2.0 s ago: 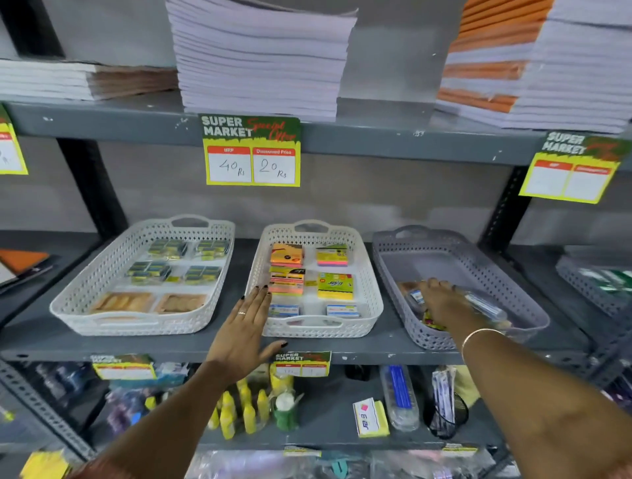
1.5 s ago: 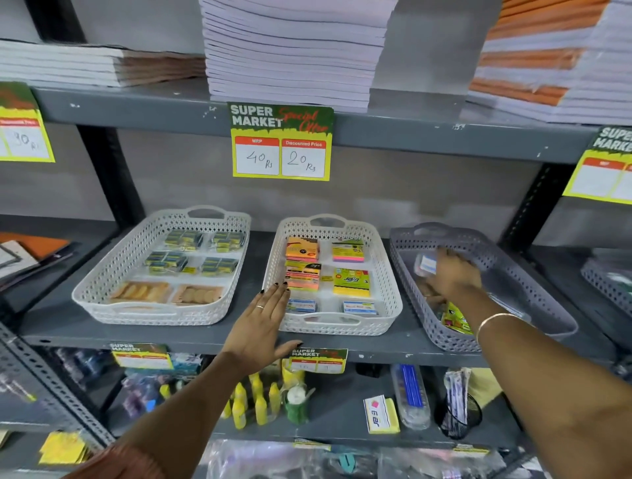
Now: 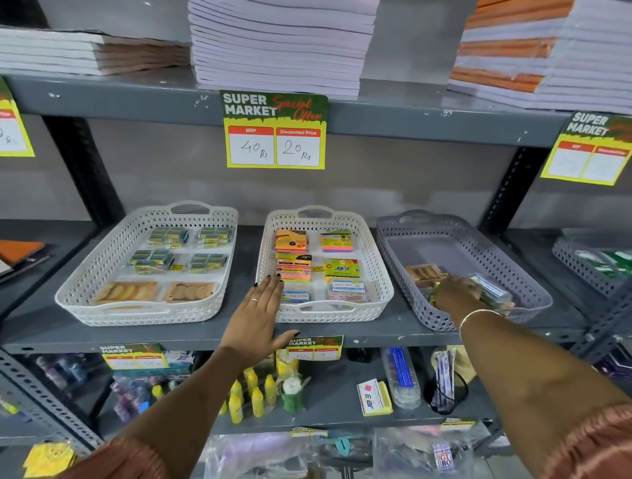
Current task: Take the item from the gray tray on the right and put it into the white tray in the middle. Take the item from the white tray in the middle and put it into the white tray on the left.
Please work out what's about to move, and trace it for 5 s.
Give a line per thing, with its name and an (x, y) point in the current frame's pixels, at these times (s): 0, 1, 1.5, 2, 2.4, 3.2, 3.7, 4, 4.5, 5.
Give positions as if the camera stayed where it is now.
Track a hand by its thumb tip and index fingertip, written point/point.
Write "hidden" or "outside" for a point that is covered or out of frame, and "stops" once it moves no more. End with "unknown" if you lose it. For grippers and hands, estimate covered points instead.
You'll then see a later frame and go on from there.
green sticky note pack: (436, 296) (333, 267) (340, 269) stops
clear pack of small blue-green boxes: hidden hidden hidden hidden (427, 281) (192, 247) (193, 262) (202, 260) stops
left hand: (298, 328)/(278, 282) (304, 319)/(285, 283) (303, 317)/(287, 278) (304, 316)/(288, 273) (304, 315)/(288, 271) (134, 309)/(113, 272) (143, 311)/(118, 273) (140, 308)/(120, 278) (284, 301)/(271, 253) (307, 304)/(293, 265)
right hand: (445, 294)/(452, 280) (341, 281)/(342, 258) (382, 239)/(385, 233) (442, 298)/(450, 284) (428, 287)/(445, 279) (196, 261)/(208, 237) (198, 272)/(211, 254) (217, 234)/(227, 212) (393, 246)/(399, 232) (431, 277)/(422, 260)

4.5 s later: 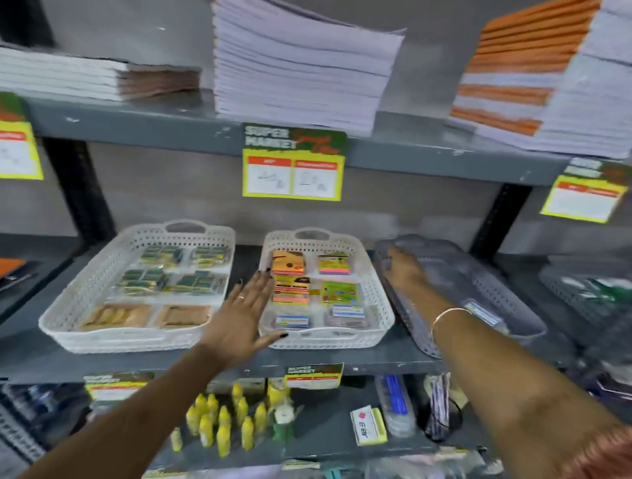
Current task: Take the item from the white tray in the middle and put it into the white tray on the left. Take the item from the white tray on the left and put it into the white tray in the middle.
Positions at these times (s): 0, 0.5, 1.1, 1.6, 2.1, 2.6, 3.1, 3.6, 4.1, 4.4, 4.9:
wooden box with round pieces: (417, 298) (412, 298) (400, 252) (204, 253) (100, 310) (115, 309) stops
clear pin box with blue-white label: (485, 316) (485, 316) (485, 316) (485, 316) (485, 316) (485, 316) (485, 316) (491, 315) (420, 267) (327, 270) (285, 311)
left hand: (288, 329)/(272, 277) (309, 332)/(292, 289) (304, 327)/(287, 285) (98, 315)/(69, 280) (89, 320)/(61, 286) (84, 320)/(60, 284) (282, 318)/(271, 273) (309, 320)/(292, 283) (307, 319)/(291, 283) (290, 321)/(267, 280) (269, 363)/(249, 320)
right hand: (391, 270)/(396, 256) (427, 301)/(417, 284) (399, 255)/(410, 243) (189, 268)/(209, 258) (94, 316)/(135, 297) (144, 299)/(155, 267) (338, 266)/(347, 250) (464, 307)/(476, 295) (424, 279)/(434, 267) (320, 285)/(325, 266) (289, 321)/(287, 300)

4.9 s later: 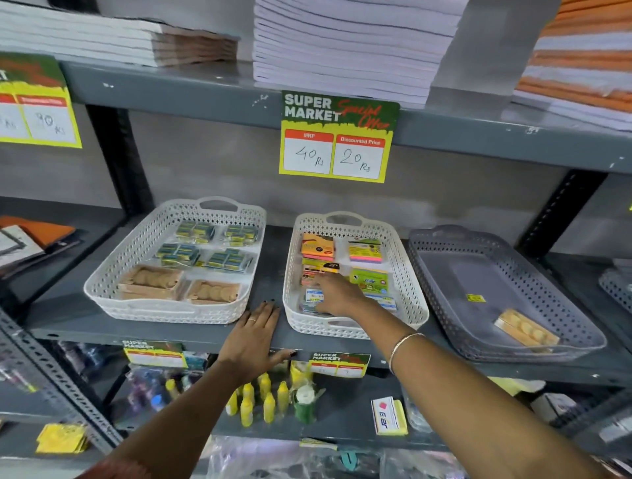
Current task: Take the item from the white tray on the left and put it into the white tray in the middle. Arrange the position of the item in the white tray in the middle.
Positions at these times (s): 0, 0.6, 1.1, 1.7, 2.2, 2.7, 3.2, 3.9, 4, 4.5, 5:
wooden box with round pieces: (151, 279) (151, 279) (151, 279) (151, 279) (151, 279) (151, 279) (151, 279) (165, 280) (168, 282) (150, 279) (150, 279)
wooden box with round pieces: (526, 330) (526, 330) (526, 328) (526, 326) (491, 306) (331, 215) (194, 283) (195, 283) (195, 284) (210, 283) (210, 283)
left hand: (294, 346)/(277, 301) (294, 345)/(277, 301) (294, 345)/(276, 301) (294, 345)/(276, 301) (295, 344)/(277, 300) (230, 320)/(217, 283) (152, 311)/(131, 271) (160, 290)/(166, 251) (156, 299)/(173, 270) (177, 265)/(172, 230) (177, 264)/(187, 240)
right hand: (317, 306)/(316, 284) (347, 266)/(356, 252) unknown

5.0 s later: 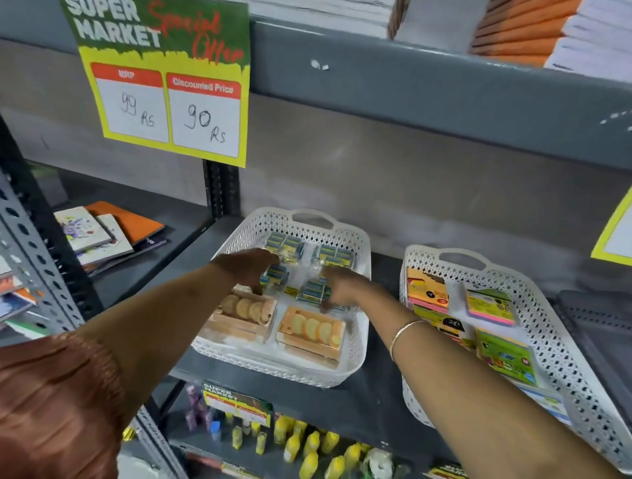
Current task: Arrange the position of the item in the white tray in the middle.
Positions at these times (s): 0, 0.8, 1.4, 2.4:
clear pin box with blue-white label: (545, 403) (545, 403) (520, 396) (512, 400)
green sticky note pack: (505, 356) (505, 356) (505, 356) (485, 349)
clear pin box with blue-white label: (458, 384) (458, 384) (449, 377) (424, 375)
left hand: (266, 289)/(277, 259) (469, 397)/(470, 341) (445, 396)/(454, 360) (427, 349)/(436, 310)
right hand: (321, 311)/(323, 275) (514, 391)/(500, 356) (536, 426)/(507, 373) (501, 375)/(480, 324)

